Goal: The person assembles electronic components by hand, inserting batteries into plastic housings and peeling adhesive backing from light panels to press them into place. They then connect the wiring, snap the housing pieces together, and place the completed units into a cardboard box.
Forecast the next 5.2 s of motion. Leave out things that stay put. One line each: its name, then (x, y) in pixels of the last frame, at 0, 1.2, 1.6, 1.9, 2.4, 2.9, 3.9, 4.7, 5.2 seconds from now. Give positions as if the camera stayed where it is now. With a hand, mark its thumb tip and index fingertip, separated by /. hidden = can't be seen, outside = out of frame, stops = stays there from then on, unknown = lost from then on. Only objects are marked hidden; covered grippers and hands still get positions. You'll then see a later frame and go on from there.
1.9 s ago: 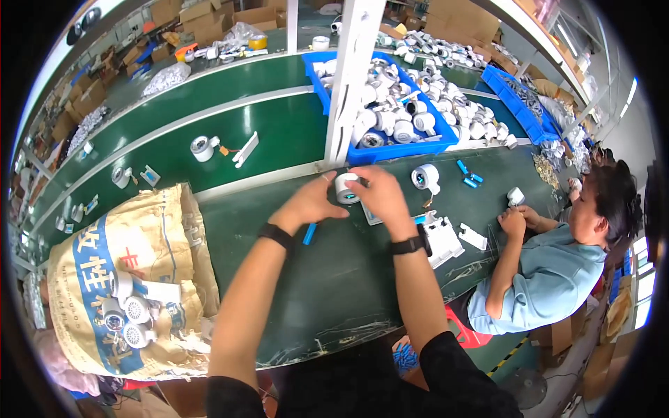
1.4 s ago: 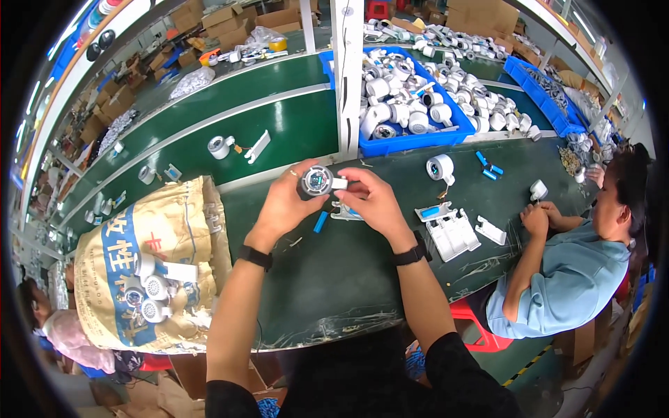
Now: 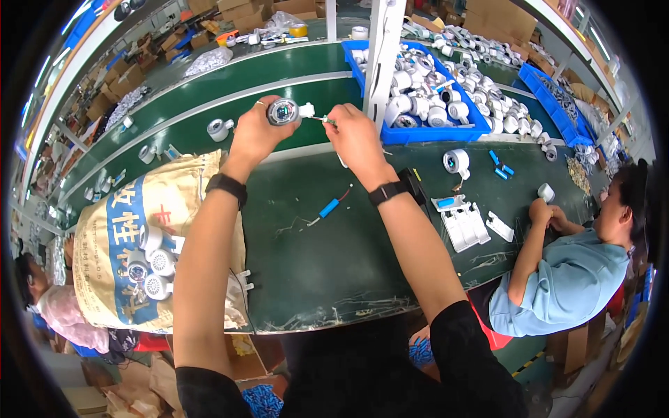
white mini fan head with wired handle shell: (283, 112) (259, 118) (250, 125) stops
blue cylindrical battery: (329, 208) (329, 208) (336, 213) (324, 237) (380, 254) (439, 241) (455, 238) (449, 237) hidden
white mini fan head with wired handle shell: hidden hidden hidden hidden (407, 180) (407, 180) (390, 171) (345, 186) (309, 175)
white mini fan head with wired handle shell: (456, 161) (456, 161) (456, 161) (456, 161) (456, 161) (456, 161) (456, 161) (454, 160) (395, 158)
left hand: (297, 123)/(276, 101) (270, 129)/(251, 115) (214, 188)/(205, 175) (266, 304)/(258, 283) (386, 258)/(384, 245) (393, 258)/(388, 229) (403, 182)/(372, 158) (336, 203)/(340, 176) (302, 189)/(301, 155)
right hand: (329, 124)/(336, 118) (282, 123)/(289, 111) (341, 216)/(333, 206) (339, 237)/(331, 230) (391, 282)/(398, 256) (443, 253)/(447, 242) (449, 238)/(458, 218) (452, 159)/(469, 144) (397, 152)/(406, 144)

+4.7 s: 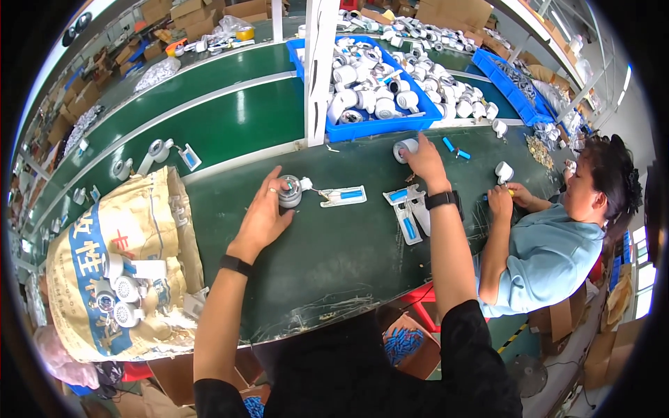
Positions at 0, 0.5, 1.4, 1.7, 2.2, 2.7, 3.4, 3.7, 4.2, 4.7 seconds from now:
white mini fan head with wired handle shell: (289, 191) (254, 183) (247, 183) (249, 183) (248, 182) (249, 183) (249, 184) (251, 183) (251, 184) (249, 173)
white mini fan head with wired handle shell: (406, 150) (342, 155) (346, 154) (346, 154) (346, 155) (346, 156) (347, 156) (349, 155) (350, 155) (307, 167)
left hand: (287, 208)/(287, 180) (251, 197)/(247, 163) (279, 191)/(279, 194) (278, 193)/(283, 193) (276, 194)/(277, 191) (280, 196)/(282, 193) (282, 196)/(284, 194) (284, 196)/(285, 192) (283, 194)/(284, 192) (261, 184)/(248, 161)
right hand: (404, 150)/(420, 133) (344, 149)/(354, 139) (361, 187)/(365, 185) (362, 185)/(364, 183) (355, 189)/(357, 185) (355, 189)/(356, 185) (354, 190)/(355, 185) (356, 189)/(357, 183) (354, 191)/(358, 182) (302, 180)/(317, 166)

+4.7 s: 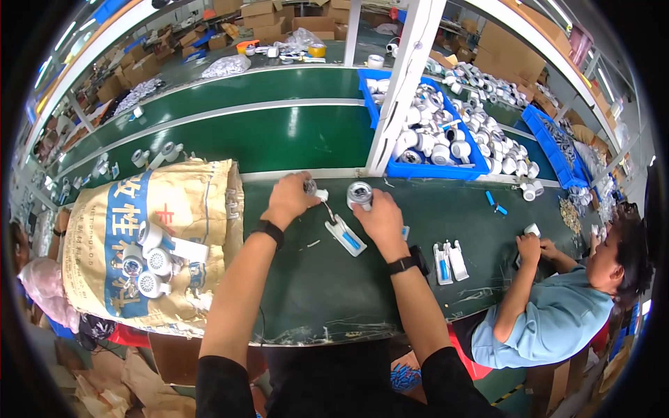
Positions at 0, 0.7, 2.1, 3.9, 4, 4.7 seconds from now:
white mini fan head with wired handle shell: (309, 188) (238, 127) (182, 153) stops
white mini fan head with wired handle shell: (360, 194) (280, 119) stops
bunch of white mini fans: (153, 261) (153, 261) (150, 264) (350, 184) (380, 183) (492, 216)
left hand: (316, 201)/(307, 176) (248, 130)/(236, 116) (164, 296)/(111, 252) (369, 202)/(339, 110) (403, 204)/(375, 112) (491, 226)/(493, 186)
right hand: (356, 206)/(371, 196) (255, 192)/(251, 185) (181, 278)/(152, 220) (366, 165)/(352, 139) (399, 169)/(384, 141) (502, 211)/(510, 202)

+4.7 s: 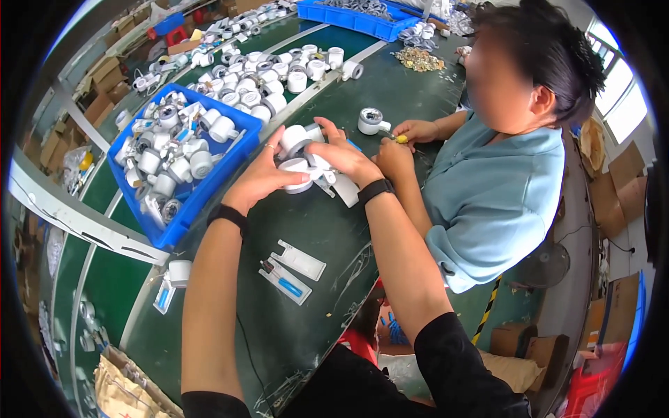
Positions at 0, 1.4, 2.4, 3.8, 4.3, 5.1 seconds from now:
tan printed paper sack: (131, 389) (131, 389) hidden hidden outside outside
heap of white plastic shells: hidden hidden (147, 399) (158, 380) (179, 391) (168, 388)
left hand: (309, 178)/(282, 129) outside/(161, 415) outside unknown
right hand: (310, 148)/(321, 121) (182, 373)/(177, 372) outside outside (192, 416)/(174, 416) (168, 352)/(166, 341)

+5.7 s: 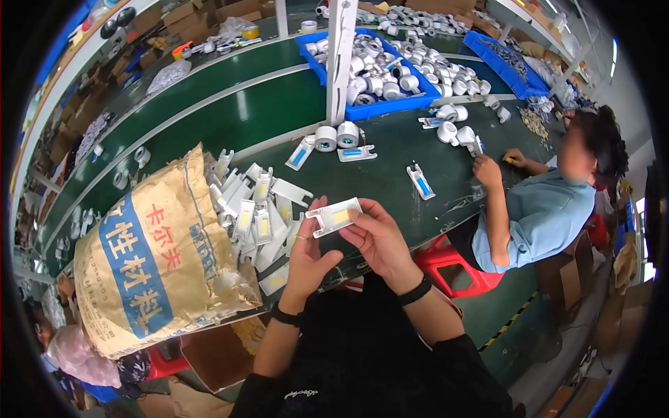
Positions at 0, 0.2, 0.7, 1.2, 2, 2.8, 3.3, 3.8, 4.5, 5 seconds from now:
white plastic handle shell: (336, 216) (339, 226) (366, 216) (370, 196) (402, 187) (407, 183) stops
white plastic handle shell: (292, 192) (292, 192) (292, 192) (292, 192) (292, 192) (294, 191) (330, 201) (341, 205) (361, 207) (383, 191)
yellow adhesive backing strip: (340, 216) (342, 233) (361, 221) (366, 204) (445, 207) hidden hidden hidden hidden hidden
yellow adhesive backing strip: hidden hidden hidden hidden hidden hidden (329, 208) (340, 212) (359, 215) (437, 222)
left hand: (327, 235)/(320, 201) (340, 237)/(329, 203) (349, 216)/(347, 195) (356, 197)/(354, 181) (399, 191)/(379, 177) (289, 198)/(301, 183) (314, 198)/(321, 180) (329, 203)/(335, 187) (349, 201)/(354, 191) (377, 185)/(366, 182)
right hand: (353, 209)/(350, 203) (355, 237)/(349, 229) (377, 239)/(374, 231) (377, 219)/(376, 210) (451, 214)/(452, 210) (404, 215)/(404, 219) (347, 225)/(340, 211) (355, 230)/(346, 221) (368, 220)/(367, 213) (444, 213)/(441, 219)

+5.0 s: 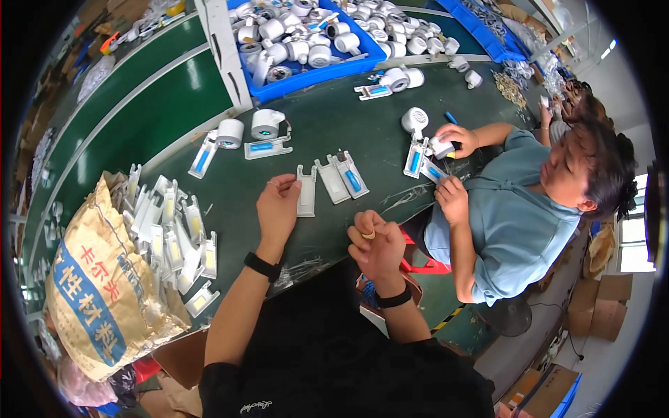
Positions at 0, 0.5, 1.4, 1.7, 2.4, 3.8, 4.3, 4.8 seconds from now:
white plastic handle shell: (305, 192) (319, 189) stops
white plastic handle shell: hidden hidden (181, 226) (164, 220) (213, 280) (226, 266) (284, 216) (304, 187)
yellow adhesive backing strip: (368, 235) (358, 245) hidden hidden hidden hidden hidden hidden
yellow adhesive backing strip: hidden hidden hidden hidden (221, 282) (236, 269) (351, 200) (385, 231)
left hand: (298, 184)/(289, 177) (312, 205)/(294, 189) (193, 231)/(181, 217) (145, 225)/(149, 216) (204, 285)/(206, 253) (222, 268)/(222, 243) (279, 217)/(277, 206) (293, 224)/(285, 206)
right hand: (378, 223)/(374, 231) (361, 219)/(362, 239) (285, 246)/(277, 264) (226, 247)/(222, 228) (223, 281)/(234, 300) (251, 282)/(239, 281) (360, 201)/(357, 199) (393, 215)/(390, 226)

